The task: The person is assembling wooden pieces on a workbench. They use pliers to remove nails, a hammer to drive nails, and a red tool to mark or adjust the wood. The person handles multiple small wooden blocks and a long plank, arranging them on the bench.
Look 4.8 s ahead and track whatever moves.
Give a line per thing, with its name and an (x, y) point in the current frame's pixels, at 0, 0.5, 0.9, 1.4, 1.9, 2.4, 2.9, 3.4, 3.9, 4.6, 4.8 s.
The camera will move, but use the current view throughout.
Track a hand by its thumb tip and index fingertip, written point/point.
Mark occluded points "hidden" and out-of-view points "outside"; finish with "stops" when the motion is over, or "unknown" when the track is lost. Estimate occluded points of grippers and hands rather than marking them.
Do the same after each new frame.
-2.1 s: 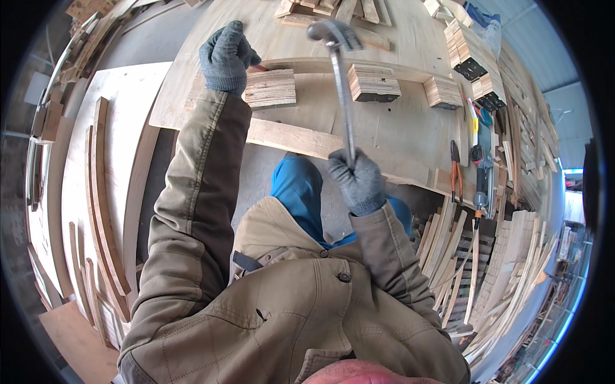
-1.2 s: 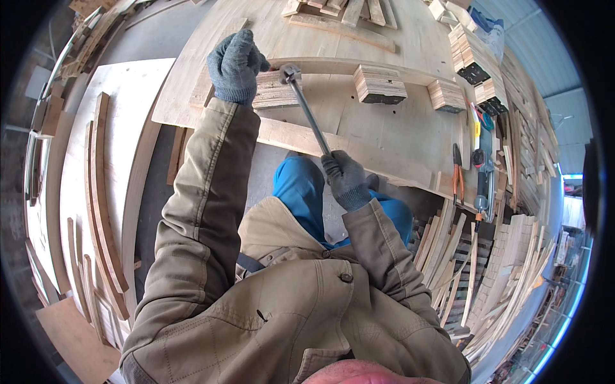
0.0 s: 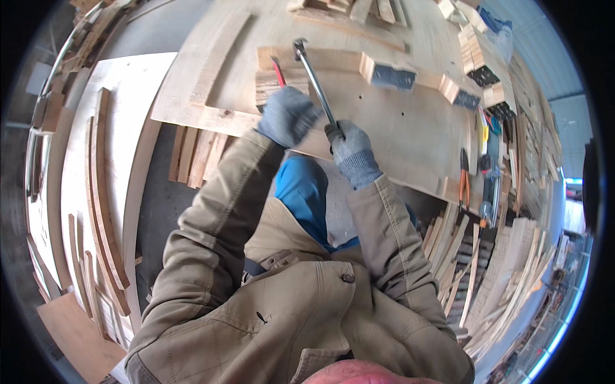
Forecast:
steel claw hammer: (317, 88) (344, 118) (366, 137) (386, 168) (407, 173) (405, 170) (406, 168) (406, 168) (406, 168) (428, 164) (478, 139)
red chisel: (281, 77) (283, 74) (287, 82) (273, 94) (322, 67) (385, 37) (388, 38) (389, 37) (413, 46) (408, 36) (411, 27)
long wooden plank: (356, 60) (376, 69) stops
layered plywood block with hole: (387, 72) (391, 88) stops
layered plywood block: (459, 92) (456, 116) stops
left hand: (315, 106)/(303, 113) (311, 96)/(302, 110) (281, 65)/(284, 93) (182, 58)/(223, 82) outside/(273, 36) outside/(366, 3) outside/(374, 5) outside/(374, 5) outside/(419, 16) (436, 23)/(423, 34) (435, 25)/(423, 34)
right hand: (329, 127)/(335, 134) (354, 158)/(357, 161) (372, 181)/(377, 181) (382, 210)/(387, 208) (396, 211)/(402, 207) (395, 209)/(398, 209) (397, 206)/(401, 210) (396, 206)/(401, 211) (395, 207)/(398, 211) (415, 203)/(417, 201) (456, 190)/(459, 183)

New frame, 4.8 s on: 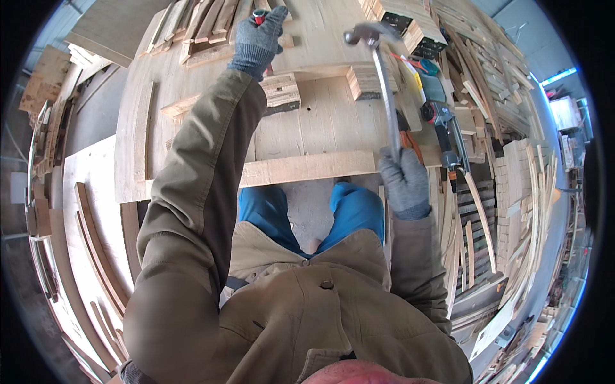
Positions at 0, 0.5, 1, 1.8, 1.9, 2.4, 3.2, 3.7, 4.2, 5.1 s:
steel claw hammer: (386, 96) (344, 40) outside (471, 4) (351, 25) (524, 21) outside (363, 24) (321, 54) (370, 154)
red chisel: (261, 29) (267, 21) (268, 19) (268, 18) (267, 18) (269, 20) (271, 21) (270, 23) (269, 24) (265, 46)
left hand: (283, 11)/(279, 26) (290, 12)/(286, 28) (291, 10)/(289, 23) (291, 11)/(287, 25) (291, 11)/(287, 26) (291, 12)/(286, 28) (293, 14)/(289, 30) (292, 16)/(291, 29) (291, 16)/(290, 30) outside/(281, 12)
right hand: (384, 162)/(386, 152) (363, 106)/(371, 78) (445, 65)/(444, 40) (422, 60)/(428, 34) (370, 86)/(377, 64) (462, 62)/(474, 37) (406, 67)/(422, 43) (383, 87)/(394, 66) (355, 114)/(361, 93) (379, 203)/(382, 192)

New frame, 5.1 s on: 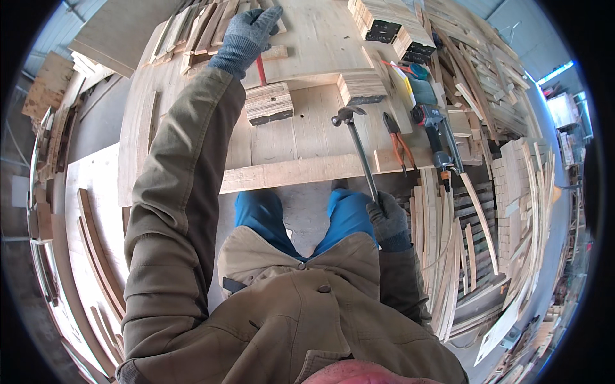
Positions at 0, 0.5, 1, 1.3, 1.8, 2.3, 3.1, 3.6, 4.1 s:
steel claw hammer: (361, 156) (342, 166) (345, 174) (354, 179) (354, 173) (354, 177) (332, 144) (275, 142) (324, 147)
red chisel: (258, 58) (259, 73) (259, 88) (271, 104) (292, 126) (291, 123) (229, 181) (227, 193) (232, 193)
long wooden plank: (271, 84) (271, 84) (275, 83) (266, 62) stops
layered plywood block with hole: (269, 104) (269, 104) (269, 104) (269, 104) (269, 104) (269, 104) (269, 104) (236, 122) (225, 136)
layered plywood block: (361, 87) (361, 87) (360, 80) (347, 47) stops
left hand: (275, 11)/(272, 25) (272, 34)/(274, 48) (275, 87)/(272, 102) (281, 127)/(277, 141) (281, 142)/(273, 135) (280, 139)/(273, 138) (219, 208)/(222, 210) (216, 221)/(218, 224) (228, 228)/(225, 224)
right hand: (371, 204)/(374, 194) (352, 209)/(356, 200) (350, 214)/(356, 207) (354, 217)/(361, 209) (351, 212)/(358, 204) (351, 212)/(358, 205) (330, 150)/(330, 164) (276, 153)/(278, 164) (325, 168)/(324, 173)

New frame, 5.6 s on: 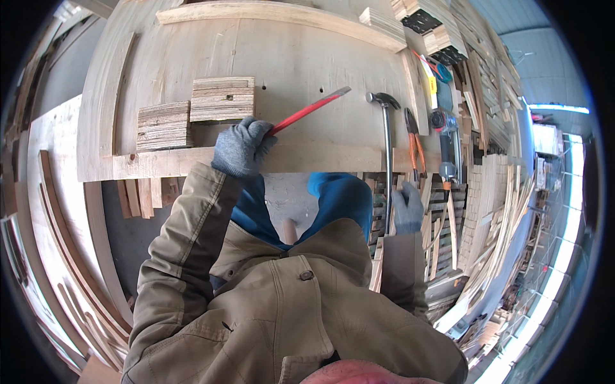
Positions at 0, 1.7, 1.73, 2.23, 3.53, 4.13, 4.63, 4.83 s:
steel claw hammer: (388, 154) (388, 154) (388, 154) (388, 154) (388, 154) (388, 154) (384, 145) (377, 144)
red chisel: (298, 115) (304, 132) (305, 131) (303, 128) (303, 124) (301, 113) (292, 107) (288, 107)
long wooden plank: (288, 12) (288, 12) (288, 12) (278, 25) (256, 22) (242, 18) stops
layered plywood block: (382, 22) (377, 19) (377, 19) (381, 35) (348, 50) (358, 51) stops
left hand: (271, 140)/(269, 128) (274, 159)/(272, 143) (273, 159)/(272, 143) (274, 153)/(271, 144) (276, 150)/(270, 142) (271, 141)/(268, 133) (265, 134)/(261, 126) (263, 134)/(259, 124)
right hand: (394, 193)/(404, 183) (380, 27)/(381, 5) (381, 27)/(382, 6) (384, 44)/(390, 16) (348, 70)/(349, 39) (395, 181)/(412, 166) (372, 194)/(385, 182) (364, 193)/(371, 189)

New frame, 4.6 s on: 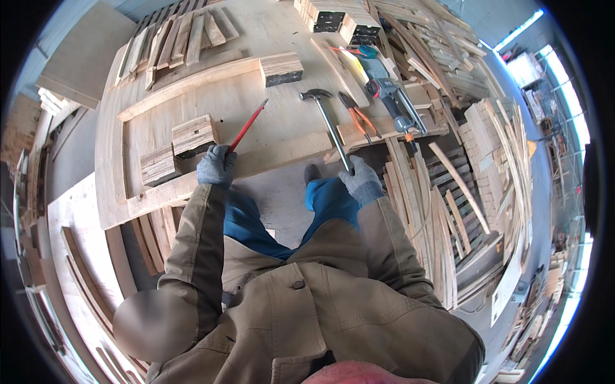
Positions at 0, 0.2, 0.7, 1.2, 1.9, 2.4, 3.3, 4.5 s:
steel claw hammer: (332, 130) (331, 133) (328, 136) (325, 138) (324, 145) stops
red chisel: (246, 128) (243, 129) (241, 136) (237, 122) (239, 53) (255, 33) (247, 35) (240, 40)
left hand: (233, 155)/(228, 150) (232, 155)/(226, 149) (229, 159)/(224, 154) (215, 114)/(213, 100) (229, 34)/(233, 34) (252, 22)/(250, 21) (241, 24)/(239, 23) (228, 27)/(227, 28)
right hand: (341, 174)/(350, 161) (337, 177)/(344, 173) (323, 182)/(323, 180) (322, 183)/(321, 183) (322, 188)/(317, 184) (321, 192)/(316, 185) stops

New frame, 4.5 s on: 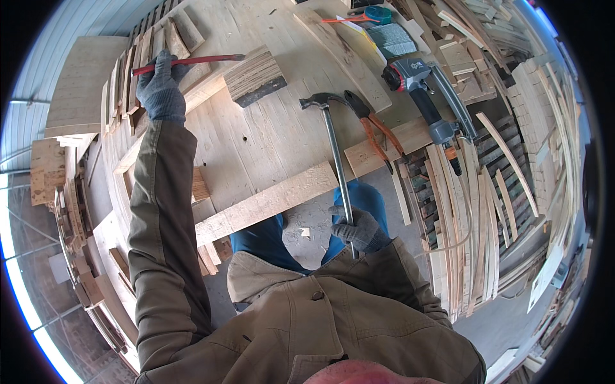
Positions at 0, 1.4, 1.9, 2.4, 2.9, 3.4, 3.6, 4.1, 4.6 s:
steel claw hammer: (337, 163) (354, 114) outside outside outside (270, 9) outside (305, 16) outside
red chisel: (189, 60) (223, 27) (227, 15) stops
left hand: (165, 55)/(166, 55) (228, 16)/(227, 15) (237, 7)/(233, 11) (238, 7)/(234, 11) (237, 7)/(233, 12) (240, 8)/(234, 12) (244, 15)/(240, 15) stops
right hand: (333, 230)/(330, 214) (368, 190)/(372, 180) (359, 69)/outside (366, 51)/outside (377, 62)/outside (352, 79)/(323, 18) (367, 60)/outside (379, 88)/(359, 41) (390, 47)/outside

